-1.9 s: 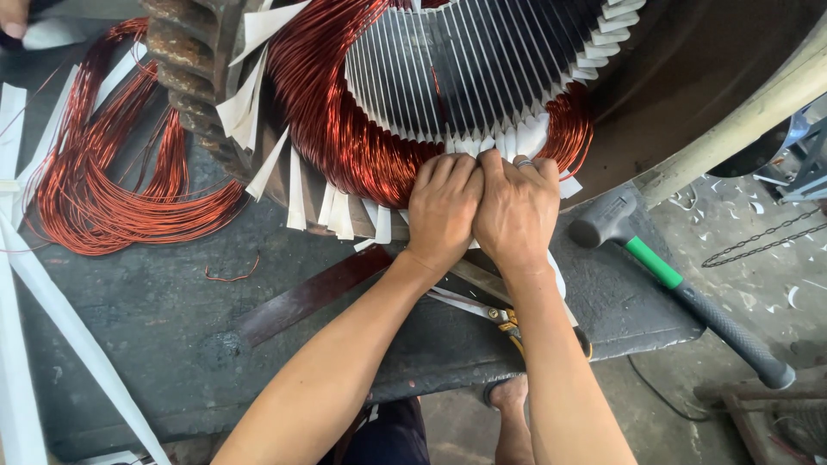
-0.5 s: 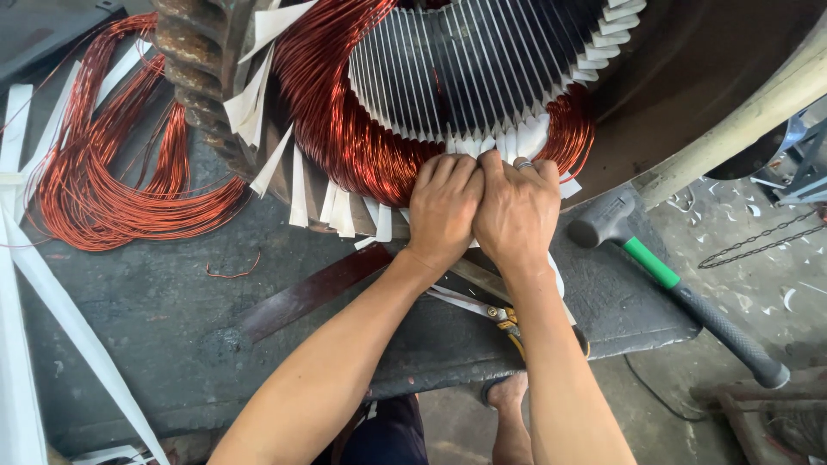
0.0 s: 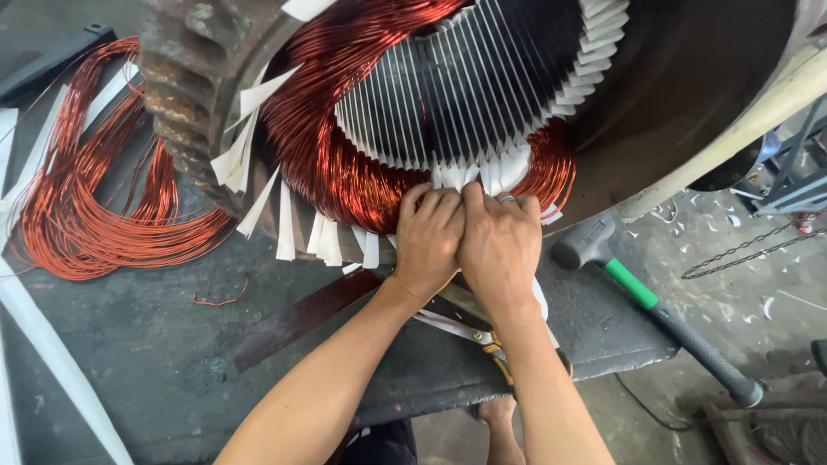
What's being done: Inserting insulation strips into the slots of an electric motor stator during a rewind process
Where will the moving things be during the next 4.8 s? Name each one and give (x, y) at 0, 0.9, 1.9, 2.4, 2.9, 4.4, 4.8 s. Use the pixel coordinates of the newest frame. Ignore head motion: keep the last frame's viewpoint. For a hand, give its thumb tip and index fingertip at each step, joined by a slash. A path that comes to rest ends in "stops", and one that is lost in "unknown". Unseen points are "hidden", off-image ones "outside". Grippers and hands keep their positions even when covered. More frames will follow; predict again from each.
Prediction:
left hand: (472, 213)/(468, 212) (462, 201)/(464, 200) (465, 200)/(463, 196) (468, 201)/(465, 200) (468, 210)/(467, 209) (469, 208)/(466, 204) (469, 213)/(468, 201)
right hand: (473, 210)/(470, 206) (476, 198)/(466, 188) (470, 200)/(464, 192) (474, 199)/(465, 192) (473, 208)/(469, 205) (474, 205)/(466, 194) (474, 203)/(465, 194)

